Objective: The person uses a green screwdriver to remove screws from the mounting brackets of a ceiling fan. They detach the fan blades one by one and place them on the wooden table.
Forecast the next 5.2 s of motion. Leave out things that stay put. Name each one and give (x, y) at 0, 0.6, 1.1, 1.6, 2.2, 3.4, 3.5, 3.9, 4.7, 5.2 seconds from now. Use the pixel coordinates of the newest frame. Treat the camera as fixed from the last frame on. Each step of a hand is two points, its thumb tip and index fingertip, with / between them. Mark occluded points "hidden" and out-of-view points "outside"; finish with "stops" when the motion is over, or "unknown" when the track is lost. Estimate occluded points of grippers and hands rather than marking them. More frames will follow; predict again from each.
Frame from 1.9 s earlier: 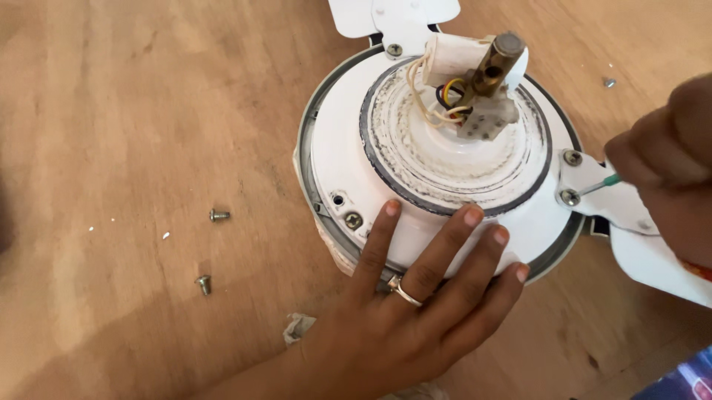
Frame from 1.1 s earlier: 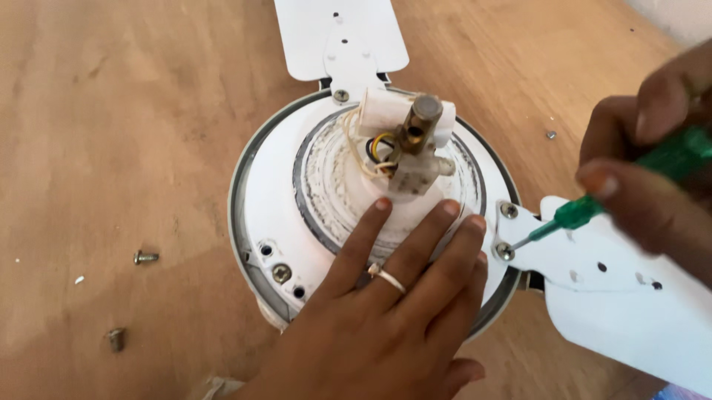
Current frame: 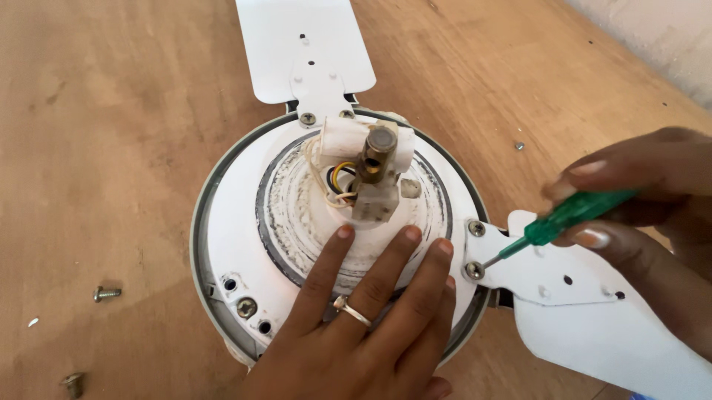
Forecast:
green screwdriver: (565, 217) (584, 223) (573, 237) (576, 238) (590, 239) (580, 234) (578, 244) (646, 220) (573, 178) (569, 174)
right hand: (578, 224)/(586, 166) (584, 223)/(574, 172) (598, 238)/(594, 184) (584, 246)/(591, 172) (601, 235)/(615, 182) (619, 234)/(618, 188) (603, 260)/(609, 212) (620, 224)/(618, 192) (582, 164)/(652, 86) (580, 169)/(630, 116)

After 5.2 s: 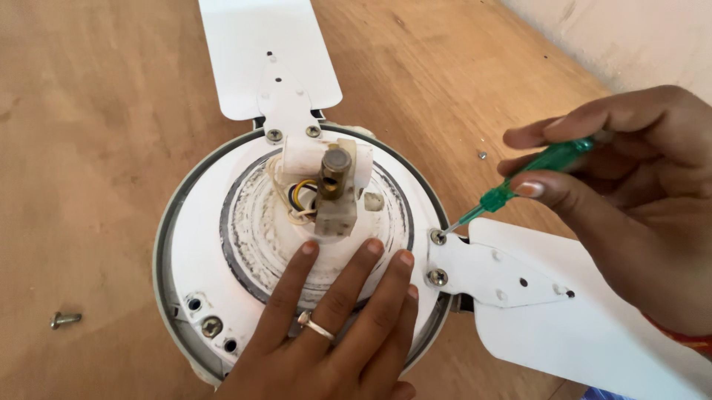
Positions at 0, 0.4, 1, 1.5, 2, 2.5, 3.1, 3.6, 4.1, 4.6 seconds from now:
green screwdriver: (523, 181) (520, 197) (478, 208) (454, 212) (519, 201) (460, 226) (504, 198) (516, 201) (506, 166) (578, 243)
left hand: (418, 378)/(398, 291) (416, 381)/(398, 290) (421, 379)/(400, 290) (401, 331)/(396, 291) (459, 351)/(455, 309) (506, 335)/(506, 302) (506, 337)/(512, 306) (507, 336)/(514, 303) (506, 337)/(511, 304) (490, 360)/(466, 340)
right hand: (532, 177)/(572, 127) (545, 186)/(561, 166) (544, 164)/(550, 155) (535, 128)/(488, 119) (553, 165)/(514, 25) (519, 102)/(470, 83) (480, 178)/(524, 106) (485, 210)/(493, 154) (483, 186)/(524, 123) (583, 240)/(591, 182)

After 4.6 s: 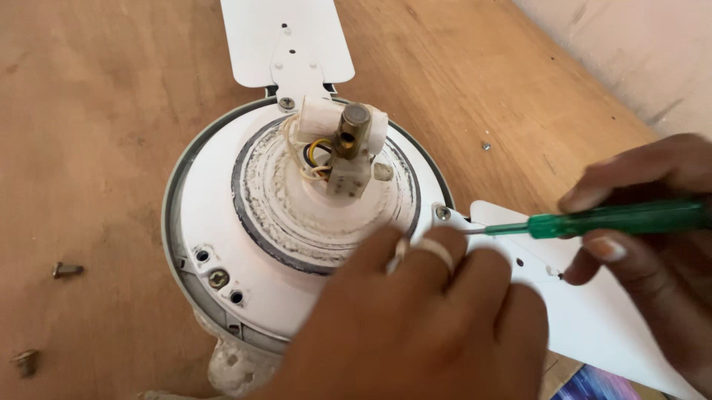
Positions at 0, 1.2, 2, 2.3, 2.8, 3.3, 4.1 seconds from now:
green screwdriver: (584, 223) (573, 209) (542, 231) (535, 212) (549, 204) (548, 204) (541, 230)
left hand: (494, 326)/(472, 307) (443, 271)/(422, 254) (446, 265)/(425, 248) (440, 262)/(426, 248) stops
right hand: (590, 220)/(601, 166) (555, 214)/(584, 154) (556, 233)/(550, 194) (539, 218)/(546, 169) (555, 220)/(581, 144) (565, 210)/(589, 143) (548, 245)/(546, 174)

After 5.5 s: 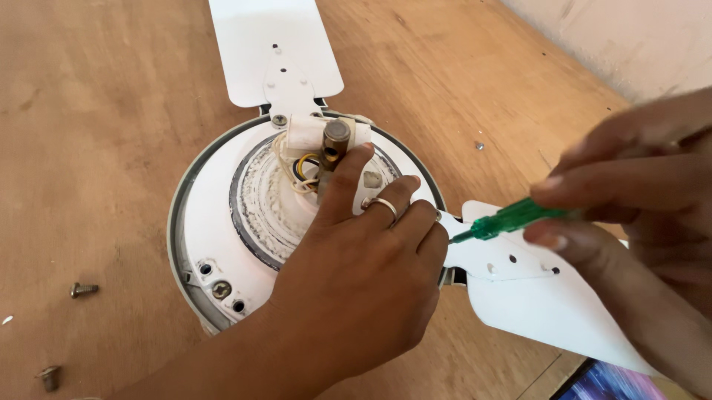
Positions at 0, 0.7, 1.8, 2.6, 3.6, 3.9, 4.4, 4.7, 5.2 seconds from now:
green screwdriver: (512, 219) (519, 222) (526, 257) (542, 255) (511, 269) (514, 255) (562, 240) (573, 181) (524, 164)
silver round-head screw: hidden hidden hidden hidden (149, 269) (98, 290) (97, 303) stops
silver round-head screw: hidden hidden hidden hidden (438, 225) (438, 225) (438, 225) (438, 225) (437, 209)
left hand: (425, 265)/(412, 248) (425, 263)/(416, 246) (426, 282)/(417, 248) (431, 279)/(423, 251) (144, 288)/(147, 266) (96, 304)/(100, 291) (263, 380)/(270, 351) (444, 329)/(463, 268) (432, 320)/(442, 267)
right hand: (536, 219)/(546, 179) (556, 229)/(573, 182) (572, 269)/(558, 230) (585, 271)/(593, 210) (521, 264)/(550, 269) (536, 261)/(560, 261) (596, 228)/(628, 199) (610, 171)/(616, 127) (564, 155)/(558, 111)

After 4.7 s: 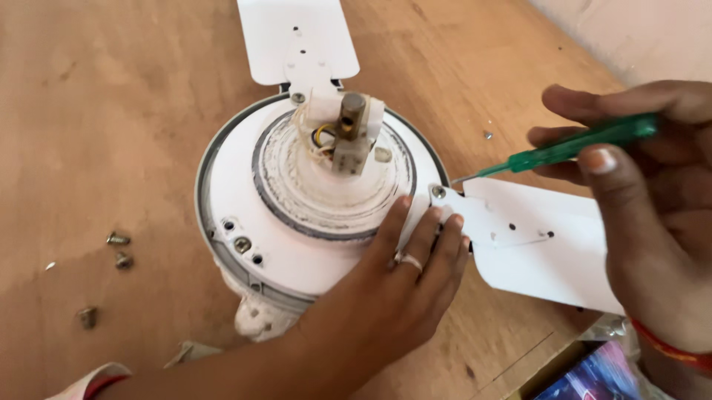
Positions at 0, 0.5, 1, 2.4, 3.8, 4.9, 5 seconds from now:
green screwdriver: (562, 151) (520, 141) (519, 134) (505, 149) (476, 168) (464, 164) (460, 168)
left hand: (440, 290)/(459, 236) (429, 286)/(441, 238) (428, 280)/(444, 239) (435, 283)/(443, 234) (430, 280)/(430, 224) (431, 301)/(422, 226) (432, 303)/(423, 226)
right hand: (594, 141)/(602, 101) (557, 132)/(554, 91) (554, 128)/(549, 92) (527, 147)/(516, 146) (530, 41)/(495, 6) (463, 58)/(397, 35) (452, 78)/(383, 37)

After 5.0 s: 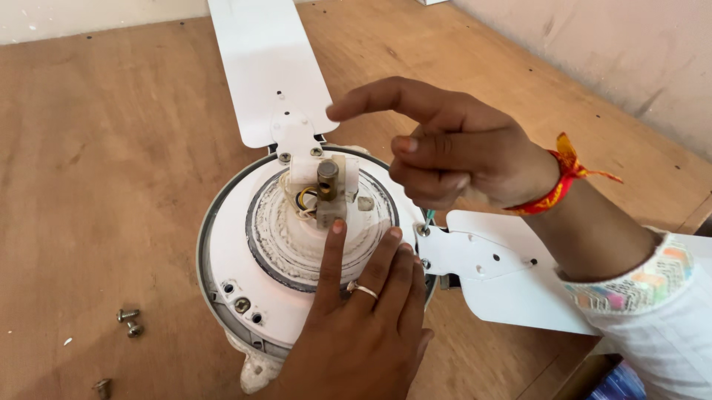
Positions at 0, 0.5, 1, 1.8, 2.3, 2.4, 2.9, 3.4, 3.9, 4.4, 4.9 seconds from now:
green screwdriver: (429, 214) (449, 213) (459, 194) (460, 200) (458, 199) (459, 197) (443, 220) (460, 193) (443, 211) (470, 189) (438, 212)
left hand: (430, 339)/(411, 265) (434, 337)/(413, 264) (430, 340)/(410, 266) (423, 322)/(407, 264) (418, 325)/(413, 266) (420, 327)/(412, 266) (420, 325)/(411, 265) (431, 331)/(414, 267) (418, 326)/(413, 267) stops
right hand: (407, 138)/(344, 107) (500, 92)/(449, 98) (445, 149)/(416, 62) (431, 172)/(474, 121) (447, 160)/(449, 129) (445, 158)/(444, 119) (469, 120)/(437, 133) (438, 150)/(419, 59) (468, 86)/(414, 100) (463, 124)/(473, 50) (463, 97)/(411, 106)

